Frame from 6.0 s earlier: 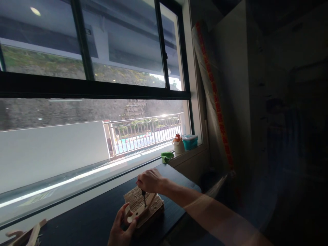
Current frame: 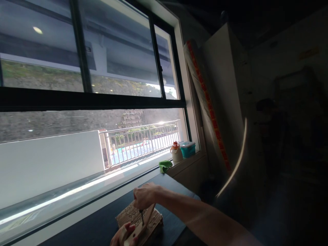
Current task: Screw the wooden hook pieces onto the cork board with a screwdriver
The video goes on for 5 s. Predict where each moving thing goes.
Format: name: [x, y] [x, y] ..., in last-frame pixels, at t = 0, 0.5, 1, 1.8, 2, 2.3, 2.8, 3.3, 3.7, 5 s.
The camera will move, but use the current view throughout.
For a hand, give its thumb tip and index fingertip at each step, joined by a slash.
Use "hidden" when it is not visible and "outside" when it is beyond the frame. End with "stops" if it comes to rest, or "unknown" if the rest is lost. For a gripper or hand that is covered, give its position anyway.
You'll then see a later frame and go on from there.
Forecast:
right hand: [134, 209]/[137, 201] [132, 205]/[136, 201] [134, 206]/[137, 204] [138, 207]/[140, 206] [138, 205]/[139, 202] [138, 200]/[142, 197] [133, 210]/[134, 205] [133, 209]/[135, 204] [137, 208]/[138, 205] [141, 203]/[146, 196]

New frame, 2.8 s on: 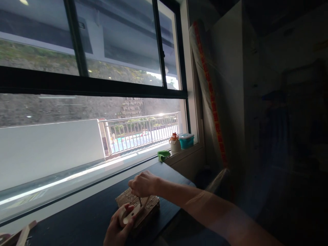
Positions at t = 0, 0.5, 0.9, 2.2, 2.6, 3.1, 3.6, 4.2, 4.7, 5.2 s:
small black screwdriver: [140, 200] [140, 199] [140, 197] [144, 193] [140, 198] [141, 196] [139, 198] [139, 200] [138, 197] [140, 197]
right hand: [132, 193]/[133, 189] [132, 193]/[134, 188] [136, 191]/[137, 189] [140, 187]/[144, 181] [134, 192]/[136, 188] [137, 191]/[139, 188] [133, 191]/[136, 187] [131, 195]/[134, 191] [132, 189]/[135, 186] [136, 192]/[136, 191]

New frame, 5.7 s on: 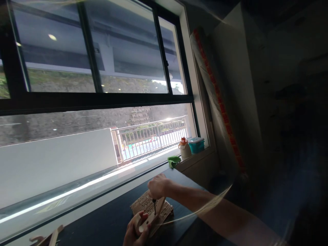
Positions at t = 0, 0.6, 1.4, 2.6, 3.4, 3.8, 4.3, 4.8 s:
right hand: [149, 196]/[151, 191] [149, 196]/[148, 192] [144, 195]/[148, 191] [147, 197]/[151, 194] [146, 195]/[149, 190] [147, 199]/[146, 196] [152, 197]/[153, 194] [147, 196]/[151, 193]

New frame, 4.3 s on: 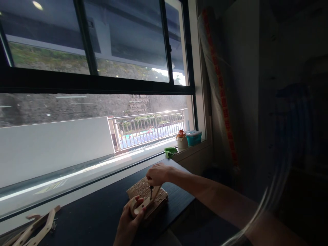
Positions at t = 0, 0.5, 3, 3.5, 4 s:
small black screwdriver: [151, 189] [150, 191] [150, 198] [151, 198] [153, 198]
wooden hook piece: [148, 202] [148, 203] hidden [149, 209] [150, 209]
cork board block: [149, 197] [149, 197] hidden [152, 205] [152, 205]
right hand: [149, 184]/[149, 181] [143, 183]/[147, 180] [151, 193]/[153, 194] [148, 194]/[148, 191] [150, 193]/[149, 192]

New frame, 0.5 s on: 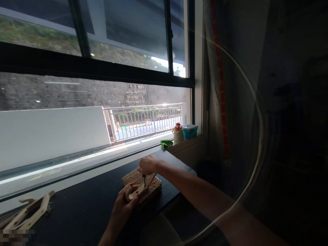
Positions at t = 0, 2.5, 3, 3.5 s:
small black screwdriver: [145, 178] [144, 184] [146, 185] [147, 185]
cork board block: [142, 185] hidden [146, 191] [146, 191]
right hand: [138, 171]/[142, 169] [145, 181]/[147, 181] [143, 181]/[142, 179] [144, 180]/[144, 180]

